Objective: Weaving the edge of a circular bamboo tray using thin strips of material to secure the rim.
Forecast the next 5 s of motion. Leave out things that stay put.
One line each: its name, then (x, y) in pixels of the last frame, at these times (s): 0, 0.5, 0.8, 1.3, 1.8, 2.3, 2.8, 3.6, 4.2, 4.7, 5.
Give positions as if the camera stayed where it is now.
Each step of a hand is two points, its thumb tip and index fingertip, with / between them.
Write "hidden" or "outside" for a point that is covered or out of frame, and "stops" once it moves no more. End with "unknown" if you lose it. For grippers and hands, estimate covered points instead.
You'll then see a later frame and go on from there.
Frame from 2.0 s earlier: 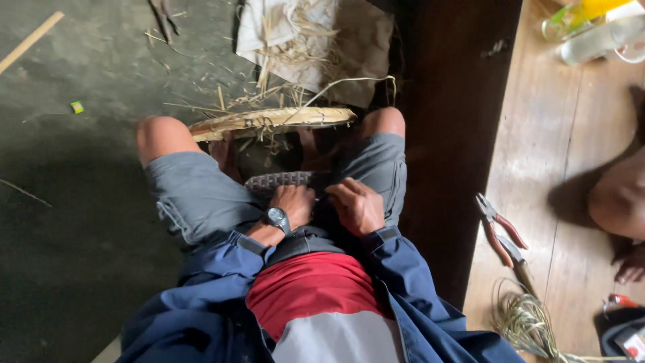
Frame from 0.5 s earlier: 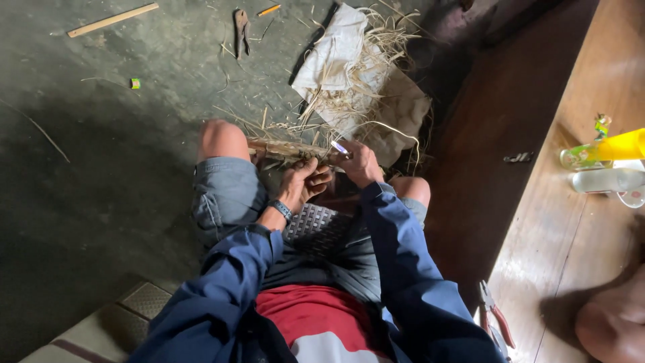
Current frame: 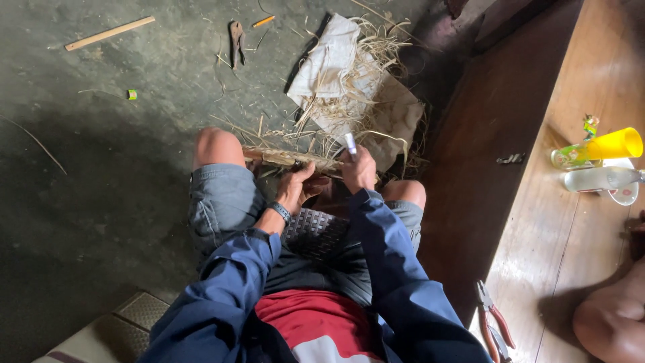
round woven bamboo tray: (290, 160) (287, 160) (288, 158) (296, 160) (310, 154) (312, 156) (309, 164) (303, 160) (315, 168) (307, 169) (302, 166)
purple and white handled awl: (351, 145) (346, 156) (336, 155) (387, 156) (353, 176) (370, 178) (366, 168) (358, 172) (367, 170) (380, 189) (340, 184)
long thin binding strip: (381, 134) (381, 134) (381, 134) (370, 129) (356, 119) (363, 125) (362, 127) (367, 133) (370, 135) (354, 129) (352, 130)
left hand: (316, 163)/(319, 171) (309, 158)/(313, 168) (309, 158)/(315, 167) (304, 155)/(316, 163) (299, 145)/(302, 150) (301, 149)/(301, 159) (300, 167)/(303, 171) (318, 166)/(312, 166) (317, 170)/(314, 178) (310, 171)/(310, 183) (310, 168)/(311, 179)
right hand: (347, 158)/(347, 156) (333, 164)/(334, 157) (335, 162)/(339, 159) (365, 164)/(363, 158) (343, 182)/(345, 182) (359, 183)/(360, 179) (355, 178)/(363, 163) (350, 184)/(355, 172) (356, 180)/(356, 174) (366, 187)/(364, 189) (332, 184)/(339, 174)

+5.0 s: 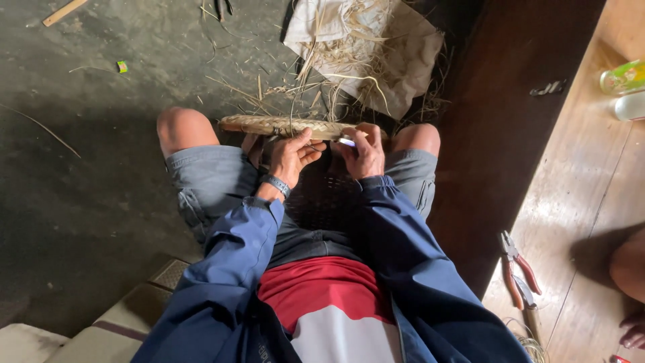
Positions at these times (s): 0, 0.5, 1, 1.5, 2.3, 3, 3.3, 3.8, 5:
round woven bamboo tray: (300, 128) (307, 119) (314, 114) (315, 114) (323, 113) (333, 114) (330, 116) (324, 116) (322, 114)
purple and white handled awl: (347, 142) (343, 124) (380, 122) (383, 119) (344, 141) (393, 125) (376, 131) (347, 134) (336, 129)
long thin binding strip: (355, 78) (363, 70) (364, 64) (364, 64) (314, 71) (309, 75) (295, 78) (282, 78) (279, 79)
left hand: (311, 128)/(314, 140) (312, 113)/(316, 123) (278, 97)/(291, 112) (274, 100)/(284, 110) (327, 136)/(322, 133) (320, 114)/(329, 97) (302, 114)/(312, 100) (314, 115)/(317, 103) (314, 114)/(310, 117)
right hand: (338, 143)/(344, 131) (336, 125)/(345, 121) (367, 129)/(375, 112) (372, 124)/(377, 110) (331, 142)/(330, 139) (376, 123)/(378, 118) (366, 129)/(366, 125) (341, 133)/(342, 128) (325, 122)/(328, 117)

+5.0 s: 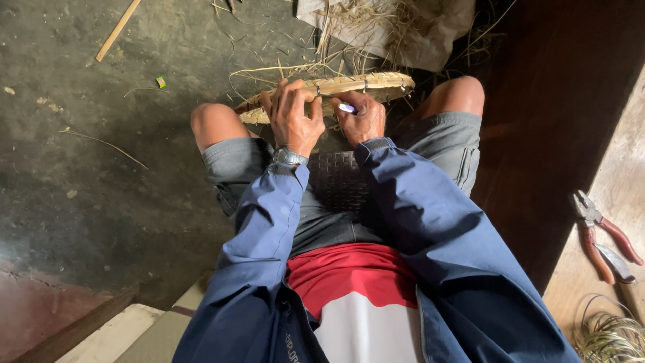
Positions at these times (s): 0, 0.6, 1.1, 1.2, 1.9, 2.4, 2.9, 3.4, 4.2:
purple and white handled awl: (346, 108) (350, 114) (398, 113) (385, 112) (350, 99) (342, 98) (339, 92) (335, 97) (352, 103)
left hand: (317, 97)/(312, 102) (328, 108)/(326, 106) (317, 97)/(318, 98) (301, 83)/(318, 94) (301, 75)/(307, 92) (304, 80)/(308, 94) (305, 80)/(313, 91) (312, 84)/(314, 88) (339, 99)/(335, 96)
right hand: (332, 102)/(335, 96) (332, 112)/(336, 111) (370, 109)/(364, 98) (368, 118)/(356, 90) (347, 106)/(355, 96) (346, 104)/(339, 77) (339, 100)/(340, 84) (343, 103)/(348, 80) (368, 93)/(370, 97)

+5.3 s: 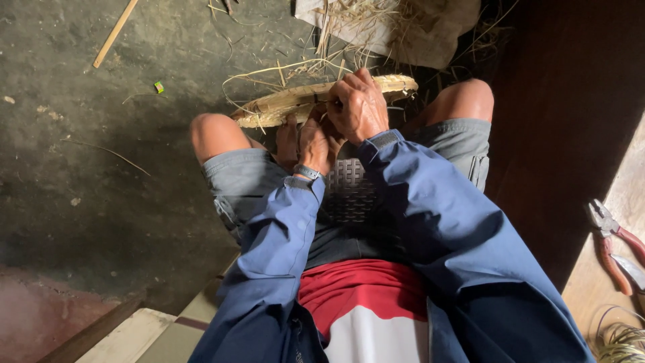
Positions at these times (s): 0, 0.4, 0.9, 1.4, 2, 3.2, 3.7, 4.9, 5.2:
round woven bamboo tray: (321, 99) (320, 99) (323, 101) (326, 99) (339, 89) (346, 83) (343, 83) (338, 89) (336, 100)
purple and white handled awl: (338, 103) (339, 101) (341, 99) (344, 97) (301, 103) (310, 99) (308, 99) (296, 108) (297, 119)
long thin binding strip: (282, 68) (277, 69) (278, 74) (280, 70) (288, 72) (285, 64) (282, 66) (285, 69) (281, 82)
left hand: (339, 109)/(333, 100) (322, 109)/(330, 99) (327, 135)/(315, 119) (368, 148)/(371, 134) (311, 100)/(310, 80) (328, 93)/(322, 76) (326, 94)/(321, 77) (310, 102)/(310, 82) (306, 112)/(312, 95)
right hand: (331, 106)/(337, 100) (333, 97)/(337, 101) (342, 107)/(341, 109) (343, 100)/(341, 106) (346, 100)/(349, 99) (339, 92)/(342, 91) (333, 89)/(337, 91) (382, 101)/(387, 93) (388, 105)/(393, 79)

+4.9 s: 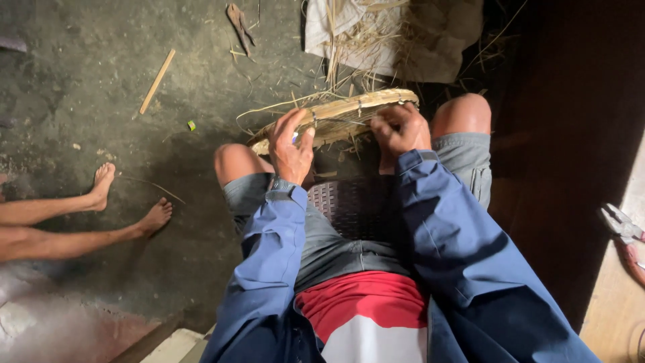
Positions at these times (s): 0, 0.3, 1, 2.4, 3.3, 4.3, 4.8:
round woven bamboo tray: (333, 116) (331, 125) (324, 132) (340, 122) stops
purple and white handled awl: (295, 136) (296, 145) (245, 158) (262, 160) (264, 162) (273, 185) (269, 169)
long thin binding strip: (282, 104) (280, 115) (270, 121) (261, 120) (263, 121) (282, 100) (293, 106)
left hand: (308, 130)/(305, 113) (305, 138)/(308, 123) (257, 150)/(252, 151) (270, 159)/(272, 152) (277, 160)/(279, 156) (273, 151)/(270, 151) (286, 159)/(284, 158)
right hand: (375, 122)/(381, 114) (382, 126)/(383, 102) (398, 118)/(390, 105) (282, 154)/(284, 155) stops

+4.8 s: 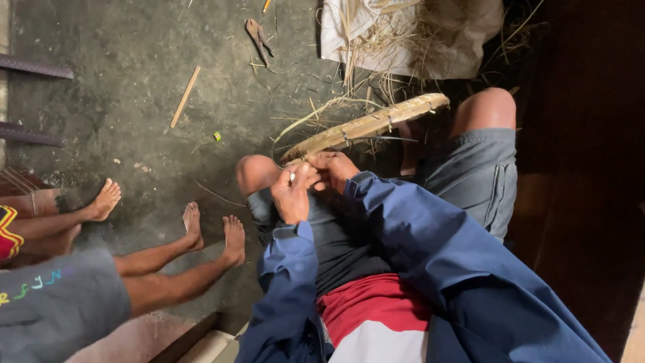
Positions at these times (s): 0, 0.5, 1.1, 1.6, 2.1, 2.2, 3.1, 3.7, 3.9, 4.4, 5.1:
purple and white handled awl: (292, 176) (316, 199) (344, 191) (350, 181) (335, 172) (342, 187) hidden hidden hidden hidden hidden
long thin binding strip: (312, 115) (338, 178) (357, 149) (354, 148) (349, 153) (346, 152) (349, 146) (352, 145) (353, 146) (351, 151) (347, 151)
left hand: (308, 166)/(306, 165) (330, 187)/(333, 173) (343, 149)/(346, 149) (348, 137)/(348, 140) (343, 140)/(343, 145) (336, 143)/(338, 146) (326, 159)/(320, 148) (336, 134)/(328, 125) (341, 130)/(334, 126) (343, 134)/(337, 133) (344, 138)/(342, 132)
right hand: (308, 160)/(307, 166) (345, 159)/(344, 159) (370, 146)/(369, 143) (364, 139)/(367, 137) (358, 134)/(361, 132) (361, 135)/(363, 134) (357, 149)/(360, 151) (365, 143)/(365, 140) stops

